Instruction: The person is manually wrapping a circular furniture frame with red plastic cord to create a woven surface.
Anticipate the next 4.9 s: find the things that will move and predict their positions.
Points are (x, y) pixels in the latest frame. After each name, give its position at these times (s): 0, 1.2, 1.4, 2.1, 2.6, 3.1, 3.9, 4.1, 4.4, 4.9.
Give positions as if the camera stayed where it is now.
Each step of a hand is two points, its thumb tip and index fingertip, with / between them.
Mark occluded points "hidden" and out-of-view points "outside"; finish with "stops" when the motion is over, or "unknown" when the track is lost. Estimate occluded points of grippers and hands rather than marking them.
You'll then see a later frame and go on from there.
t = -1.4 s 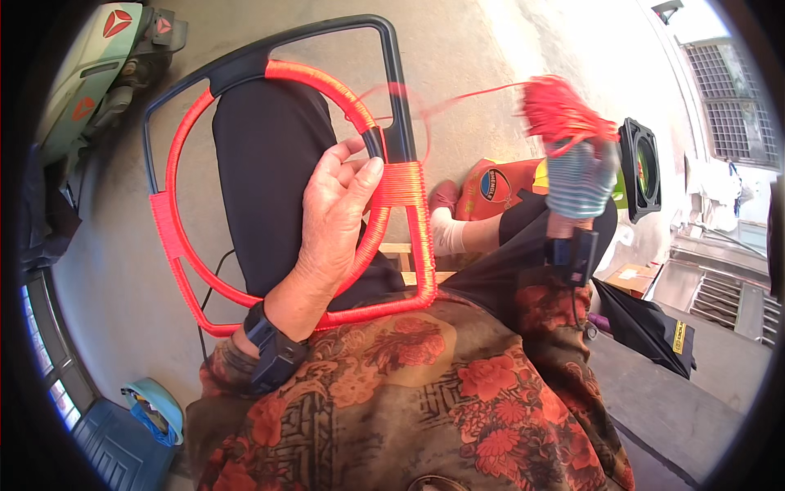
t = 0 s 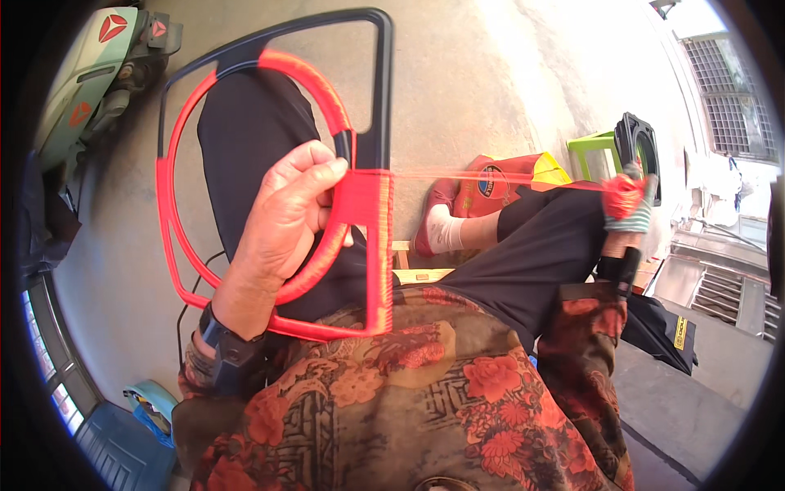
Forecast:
bundle of red plastic cord: (623, 195) (315, 146) (340, 160) (641, 172) (452, 183) (471, 183) (490, 98) (352, 106) (306, 134) (577, 142)
left hand: (338, 158)/(339, 169) (326, 140)/(310, 115) (361, 164)/(326, 118) (347, 147)/(362, 162) (341, 146)/(358, 158) (328, 137)/(349, 146) (337, 137)/(357, 138) (319, 130)/(334, 114) (340, 147)/(350, 130) (347, 149)/(359, 151)
right hand: (655, 182)/(632, 164) (414, 136)/(455, 69) (353, 179)/(349, 109) (659, 148)/(648, 157) (442, 160)/(423, 170) (474, 145)/(459, 151) (483, 102)/(493, 86) (394, 118)/(375, 88) (391, 153)/(396, 123) (625, 144)/(600, 109)

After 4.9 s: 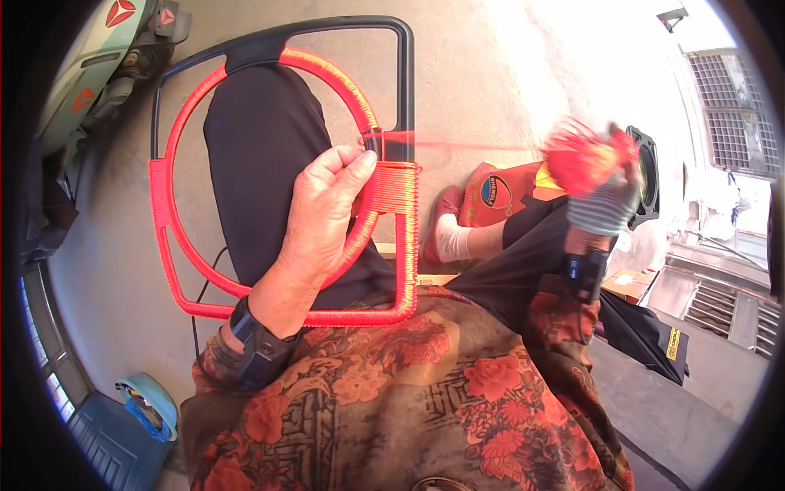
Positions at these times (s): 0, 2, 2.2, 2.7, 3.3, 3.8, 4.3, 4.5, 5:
bundle of red plastic cord: (586, 158) (348, 155) (365, 152) (535, 158) (471, 194) (481, 192) (534, 100) (362, 113) (341, 127)
left hand: (367, 155)/(378, 157) (357, 153)/(350, 128) (372, 176)/(365, 142) (381, 156)/(391, 172) (365, 146)/(380, 155) (378, 160)/(384, 169) (348, 140)/(360, 119) (344, 143)/(350, 120) (357, 165)/(371, 148)
right hand: (633, 164)/(611, 128) (505, 105)/(467, 95) (393, 184)/(412, 109) (525, 161)/(536, 153) (475, 151)/(449, 160) (493, 142)/(486, 163) (523, 100)/(535, 73) (442, 126)/(455, 94) (425, 165)/(429, 164)

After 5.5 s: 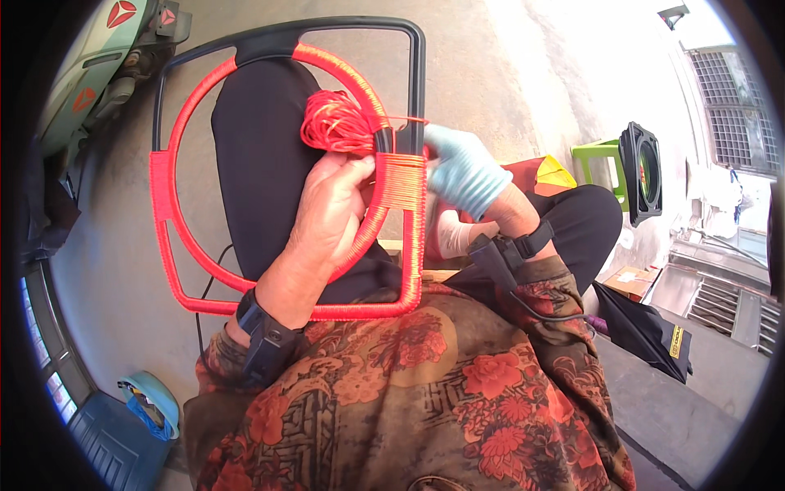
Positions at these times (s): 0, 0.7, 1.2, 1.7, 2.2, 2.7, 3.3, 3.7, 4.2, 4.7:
bundle of red plastic cord: (340, 124) (556, 154) (457, 184) (645, 200) (414, 210) (375, 157) (505, 158) (546, 166) (467, 178) (459, 192)
left hand: (371, 149)/(384, 136) (378, 154)/(384, 140) (387, 154)/(388, 147) (403, 165)/(400, 163) (370, 157)/(382, 145) (392, 177)/(369, 128) (396, 151)/(407, 164) (369, 146)/(384, 161) (367, 142)/(385, 155) (381, 149)/(393, 158)
right hand: (404, 167)/(410, 149) (614, 140)/(553, 98) (428, 189)/(435, 180) (652, 184)/(636, 176) (418, 226)/(401, 187) (373, 172)/(366, 118) (518, 161)/(514, 141) (547, 162)/(553, 154) (475, 130)/(454, 141) (425, 163)/(429, 170)

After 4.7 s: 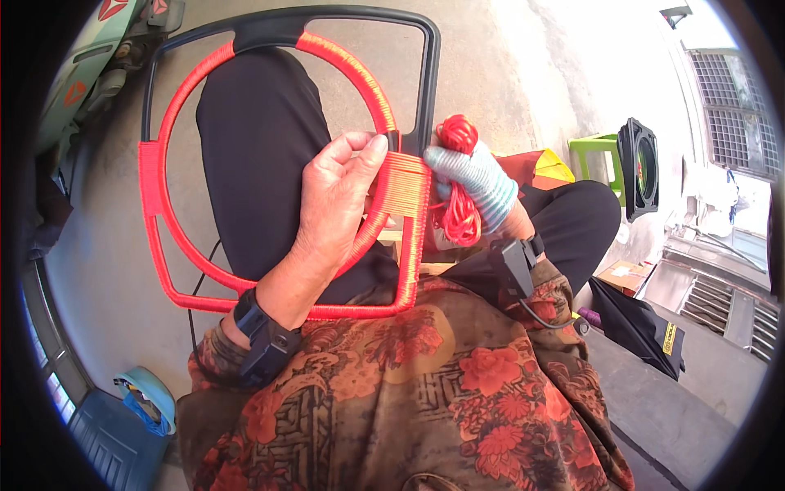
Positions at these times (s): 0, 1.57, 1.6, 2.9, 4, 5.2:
bundle of red plastic cord: (457, 184) (325, 114) (325, 117) (489, 205) (425, 194) (625, 149)
left hand: (377, 139)/(389, 149) (363, 150)/(376, 138) (370, 154)/(387, 148) (383, 143)/(377, 138) (366, 150)/(378, 141) (368, 135)/(387, 152)
right hand: (422, 154)/(426, 161) (414, 144)/(408, 118) (402, 149)/(394, 122) (438, 221)/(452, 218) (394, 156)/(408, 100) (649, 156)/(647, 147)

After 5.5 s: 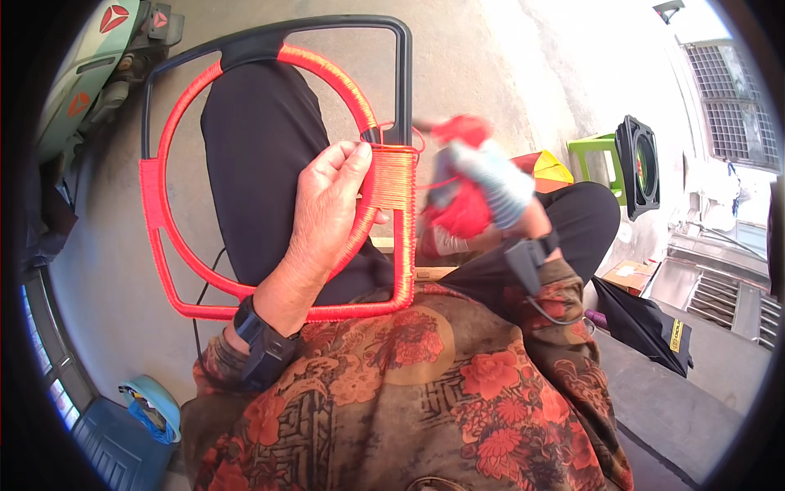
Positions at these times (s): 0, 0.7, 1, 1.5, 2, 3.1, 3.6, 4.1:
bundle of red plastic cord: (461, 182) (476, 168) (509, 95) (325, 107) (506, 104) (497, 198) (650, 191) (422, 186)
left hand: (362, 143)/(379, 157) (364, 142)/(374, 149) (348, 131)/(358, 124) (358, 151)/(366, 131) (359, 141)/(370, 131) (377, 151)/(378, 151) (381, 153)/(380, 150) (360, 149)/(372, 138)
right hand: (450, 153)/(436, 159) (486, 114)/(468, 132) (498, 107)/(510, 86) (418, 116)/(410, 112) (547, 135)/(524, 106) (513, 160)/(495, 165) (674, 181)/(653, 163) (404, 202)/(400, 168)

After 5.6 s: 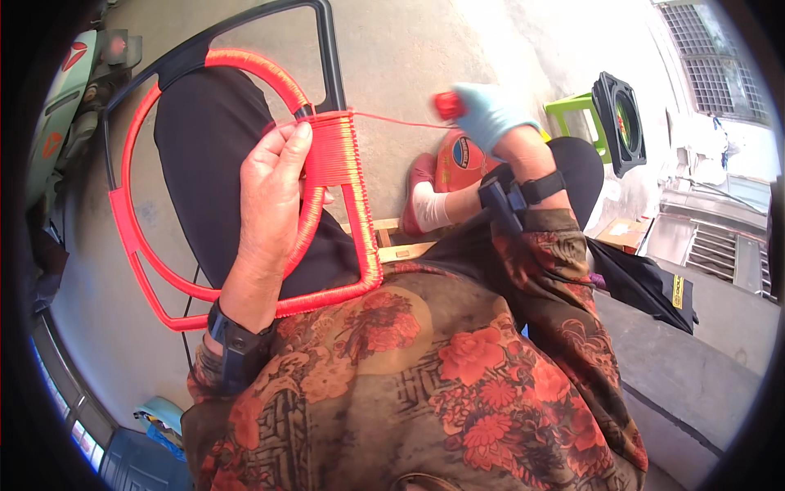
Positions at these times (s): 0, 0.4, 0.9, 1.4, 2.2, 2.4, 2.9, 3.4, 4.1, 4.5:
black frame with red-wrapped ring: (224, 178) (228, 174) (226, 175) (228, 177) (238, 173) (238, 171) (232, 174) (229, 176) (235, 169) (244, 164)
bundle of red plastic cord: (449, 106) (453, 121) (434, 139) (456, 121) (272, 117) (280, 106) (525, 87) (458, 128) (517, 98) (459, 78)
left hand: (306, 123)/(323, 137) (316, 127)/(333, 139) (300, 122)/(320, 127) (307, 121)/(317, 126) (309, 135)/(323, 122) (316, 128)/(335, 124) (316, 125)/(319, 112) (319, 127)/(322, 125) (318, 124)/(325, 116) (316, 120)/(321, 108)
right hand: (463, 106)/(465, 99) (441, 83)/(416, 75) (459, 80)/(446, 96) (457, 73)/(438, 87) (368, 105)/(365, 93) (344, 130)/(341, 111) (581, 60)/(525, 42) (476, 78)/(452, 90) (552, 81)/(528, 78) (503, 41)/(479, 47)

